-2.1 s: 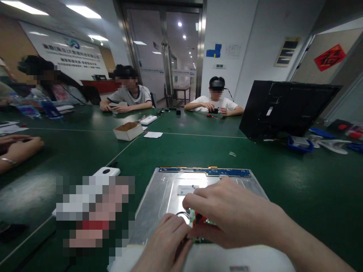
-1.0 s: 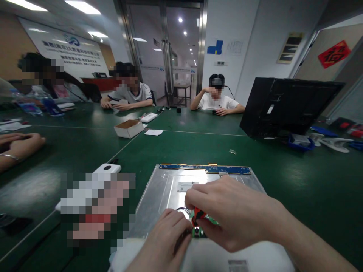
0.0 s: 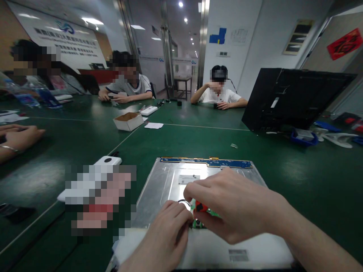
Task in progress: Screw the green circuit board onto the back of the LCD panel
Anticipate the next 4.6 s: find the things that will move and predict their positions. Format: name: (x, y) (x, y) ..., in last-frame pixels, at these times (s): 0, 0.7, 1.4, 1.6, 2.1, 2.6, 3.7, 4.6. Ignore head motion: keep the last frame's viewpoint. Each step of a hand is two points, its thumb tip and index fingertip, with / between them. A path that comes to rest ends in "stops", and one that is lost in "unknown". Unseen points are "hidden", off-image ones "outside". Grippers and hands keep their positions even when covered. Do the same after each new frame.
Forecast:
orange and black screwdriver: (199, 207) (201, 206) (201, 209) (198, 209) (202, 210) (199, 211) (200, 210) (197, 214)
right hand: (200, 218)/(198, 211) (193, 215)/(200, 207) (191, 217)/(199, 210) (199, 216)/(198, 213) (197, 215)/(202, 213) (191, 225)/(200, 213) (191, 223)/(199, 213) (196, 231)/(195, 215)

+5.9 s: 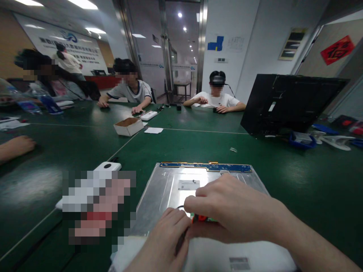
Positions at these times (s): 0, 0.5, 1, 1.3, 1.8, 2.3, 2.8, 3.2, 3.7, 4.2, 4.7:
orange and black screwdriver: (200, 218) (199, 216) (204, 209) (202, 220) (202, 206) (195, 207) (198, 216) (192, 227) (194, 218) (196, 217) (195, 208)
right hand: (191, 231)/(199, 219) (197, 226)/(200, 219) (204, 219)/(203, 215) (206, 228)/(199, 224) (192, 213)/(192, 202) (200, 204)/(192, 188) (192, 224)/(196, 208) (187, 238)/(186, 218) (192, 228)/(187, 206) (192, 225)/(192, 203) (198, 216)/(192, 191)

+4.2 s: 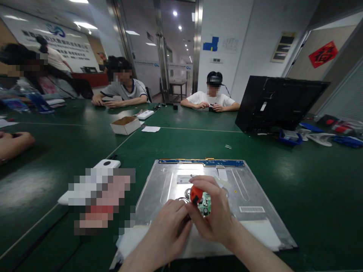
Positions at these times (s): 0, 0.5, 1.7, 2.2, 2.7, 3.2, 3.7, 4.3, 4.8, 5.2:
orange and black screwdriver: (195, 196) (194, 190) (196, 191) (197, 194) (190, 190) (195, 195) (195, 192) (193, 190) (197, 192) (199, 194)
right hand: (192, 205)/(192, 185) (197, 198)/(191, 175) (194, 199)/(194, 180) (192, 201)/(197, 183) (194, 198)/(188, 178) (190, 200)/(190, 184) (192, 201)/(191, 180) (195, 199)/(190, 178) (194, 199)/(195, 180) (192, 200)/(195, 180)

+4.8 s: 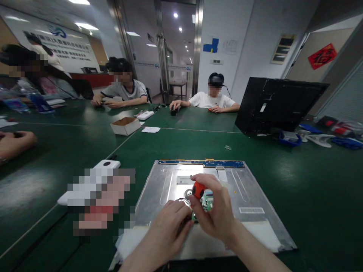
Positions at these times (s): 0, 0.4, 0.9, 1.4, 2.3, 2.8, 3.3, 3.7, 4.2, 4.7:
right hand: (194, 200)/(195, 181) (192, 200)/(196, 181) (195, 201)/(197, 182) (196, 199)/(191, 180) (199, 200)/(193, 179) (198, 201)/(192, 181) (199, 204)/(192, 181) (198, 203)/(190, 180) (190, 202)/(186, 182) (196, 202)/(190, 177)

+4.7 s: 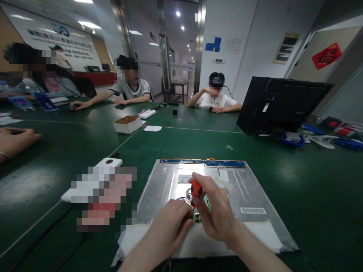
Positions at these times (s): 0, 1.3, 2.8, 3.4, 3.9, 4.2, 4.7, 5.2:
orange and black screwdriver: (196, 190) (197, 192) (197, 194) (199, 192) (208, 184) (239, 161) (243, 165) (244, 169)
left hand: (190, 219)/(193, 221) (189, 220)/(194, 222) (188, 219)/(196, 217) (189, 220)/(194, 221) (190, 221)/(192, 221) (188, 200)/(189, 201) (196, 173)/(196, 175) (210, 180)/(210, 182)
right hand: (198, 202)/(193, 176) (198, 202)/(193, 178) (191, 203)/(194, 183) (199, 203)/(198, 179) (209, 190)/(212, 167) (243, 158)/(252, 153) (243, 152)/(242, 151) (245, 156)/(242, 156)

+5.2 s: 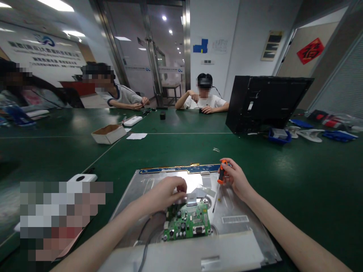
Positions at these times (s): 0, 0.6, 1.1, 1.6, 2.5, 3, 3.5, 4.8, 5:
orange and black screwdriver: (221, 177) (221, 175) (220, 175) (215, 167) (212, 181) (212, 181) (210, 182) (209, 181) (207, 180)
left hand: (185, 193)/(184, 195) (205, 204)/(206, 204) (204, 202)/(206, 203) (205, 203)/(205, 203) (201, 204)/(205, 204) stops
right hand: (221, 163)/(221, 162) (221, 162)/(221, 161) (220, 163)/(221, 161) (215, 164)/(219, 153) (213, 181)/(215, 166) (213, 182)/(213, 166) (209, 184)/(211, 168) (206, 183)/(208, 166) (207, 185)/(205, 167)

